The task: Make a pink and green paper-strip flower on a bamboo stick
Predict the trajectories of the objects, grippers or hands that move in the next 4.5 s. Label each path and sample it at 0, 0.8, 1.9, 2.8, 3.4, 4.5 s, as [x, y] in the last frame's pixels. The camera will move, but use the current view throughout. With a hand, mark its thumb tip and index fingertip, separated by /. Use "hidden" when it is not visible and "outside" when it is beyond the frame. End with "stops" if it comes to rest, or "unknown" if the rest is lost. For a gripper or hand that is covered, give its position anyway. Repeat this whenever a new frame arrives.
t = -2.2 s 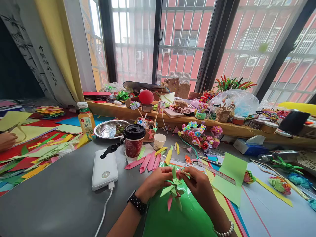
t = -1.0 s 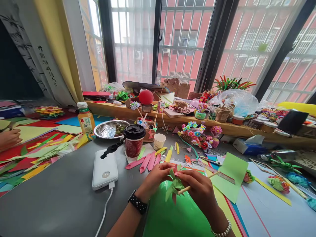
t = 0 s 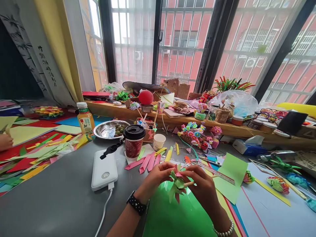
pink and green paper flower: [177, 183] [174, 169] [183, 167] [183, 167] [184, 166] [181, 162]
bamboo stick: [200, 180] [195, 170] [197, 167] [196, 168] [200, 171] [206, 179]
left hand: [177, 170]/[176, 171] [176, 167]/[176, 167] [177, 174]/[183, 172] [178, 176]/[183, 174] [178, 175]/[183, 174] [179, 169]/[178, 164]
right hand: [184, 176]/[180, 175] [190, 169]/[187, 168] [187, 167]/[186, 169] [186, 169]/[186, 170] [189, 168]/[188, 169] [188, 172]/[185, 169]

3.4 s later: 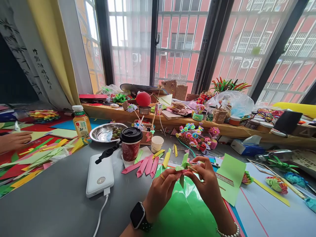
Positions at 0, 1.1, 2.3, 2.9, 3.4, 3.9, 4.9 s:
pink and green paper flower: [182, 169] [179, 165] [170, 168] [172, 170] [171, 170] [170, 171] [179, 174]
bamboo stick: [198, 173] [204, 182] [202, 183] [200, 182] [199, 182] [198, 182] [197, 174]
left hand: [176, 179]/[181, 177] [176, 172]/[176, 167] [178, 172]/[176, 170] [178, 172]/[175, 172] [177, 177]/[176, 175] [178, 178]/[176, 175] [176, 173]/[177, 160]
right hand: [187, 171]/[187, 172] [186, 175]/[183, 171] [184, 180]/[177, 177] [180, 178]/[177, 177] [179, 181]/[176, 183] [180, 180]/[176, 181] [190, 170]/[185, 166]

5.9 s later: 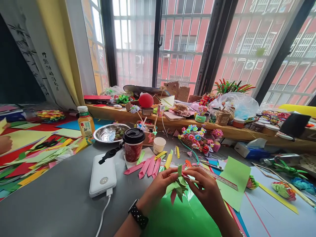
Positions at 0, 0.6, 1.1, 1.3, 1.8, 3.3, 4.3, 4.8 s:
bamboo stick: [197, 182] [196, 182] [194, 182] hidden hidden [203, 189] [203, 192] [205, 190]
left hand: [180, 174]/[184, 170] [180, 176]/[185, 175] [181, 177]/[186, 176] [180, 177]/[186, 175] [179, 176]/[185, 174] [175, 174]/[174, 175] [174, 169]/[173, 172] [177, 172]/[175, 173]
right hand: [188, 179]/[183, 175] [185, 179]/[180, 177] [184, 181]/[178, 176] [185, 180]/[178, 175] [185, 179]/[177, 176] [185, 182]/[179, 180] [183, 187]/[176, 184] [185, 182]/[182, 180]

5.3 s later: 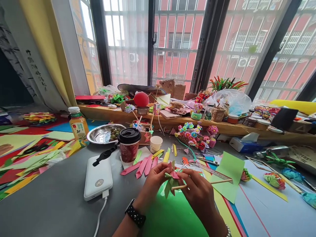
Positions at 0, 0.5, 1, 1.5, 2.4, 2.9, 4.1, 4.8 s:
pink and green paper flower: [172, 179] [172, 181] [172, 179] [167, 173] [172, 185] [171, 184] [169, 185] [168, 186]
bamboo stick: [201, 184] [200, 185] [201, 183] [200, 182] [198, 183] [198, 183] [195, 184] [194, 184]
left hand: [173, 168]/[171, 170] [173, 169]/[172, 170] [173, 168]/[171, 169] [167, 164]/[167, 163] [174, 171]/[174, 172] stops
right hand: [180, 177]/[177, 176] [179, 179]/[174, 174] [181, 176]/[178, 175] [178, 180]/[177, 172] [179, 184]/[172, 174] [178, 181]/[173, 176] [179, 184]/[170, 177] [178, 183]/[171, 179]

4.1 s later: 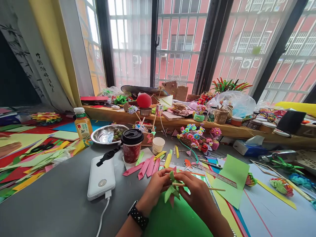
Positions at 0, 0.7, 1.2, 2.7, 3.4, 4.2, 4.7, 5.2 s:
pink and green paper flower: [173, 188] [172, 188] [172, 187] [175, 187] [171, 189] [176, 175] [176, 168] [173, 168]
bamboo stick: [199, 187] [198, 187] [197, 188] [203, 186] [199, 181] [198, 178] [197, 179] [198, 180]
left hand: [176, 173]/[175, 173] [177, 173]/[176, 173] [176, 172]/[175, 174] [177, 173]/[177, 175] [177, 176]/[182, 183] [163, 160]/[175, 166] [176, 176]/[177, 165] [174, 170]/[174, 165]
right hand: [183, 187]/[173, 179] [182, 186]/[174, 181] [180, 186]/[173, 182] [182, 186]/[178, 181] [186, 178]/[185, 182] [188, 177]/[187, 178] [186, 176]/[186, 180] [184, 179]/[183, 173]

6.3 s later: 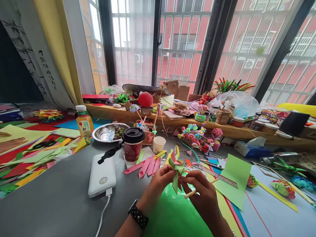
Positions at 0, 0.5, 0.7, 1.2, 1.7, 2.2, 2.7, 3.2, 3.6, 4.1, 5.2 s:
pink and green paper flower: [176, 171] [177, 172] [176, 170] [182, 166] [181, 171] [181, 169] [180, 170] [175, 171] [174, 171] [176, 172] [182, 170]
bamboo stick: [202, 188] [201, 187] [202, 189] [200, 179] [204, 185] [205, 184] [205, 186] [202, 187] [202, 188] [203, 186] [199, 175]
left hand: [176, 171]/[178, 172] [177, 171]/[178, 171] [177, 170]/[177, 172] [182, 179]/[183, 165] [179, 176]/[180, 167] [181, 176]/[180, 168] [180, 177]/[180, 168] [178, 173]/[179, 169] [177, 172]/[178, 167] [179, 174]/[181, 168] [182, 180]/[184, 173]
right hand: [184, 181]/[180, 182] [185, 179]/[181, 178] [185, 179]/[180, 179] [190, 176]/[187, 176] [189, 176]/[184, 177] [190, 176]/[186, 177] [189, 178]/[184, 177] [183, 180]/[180, 180] [183, 181]/[180, 180] [186, 180]/[181, 180] [188, 173]/[187, 175]

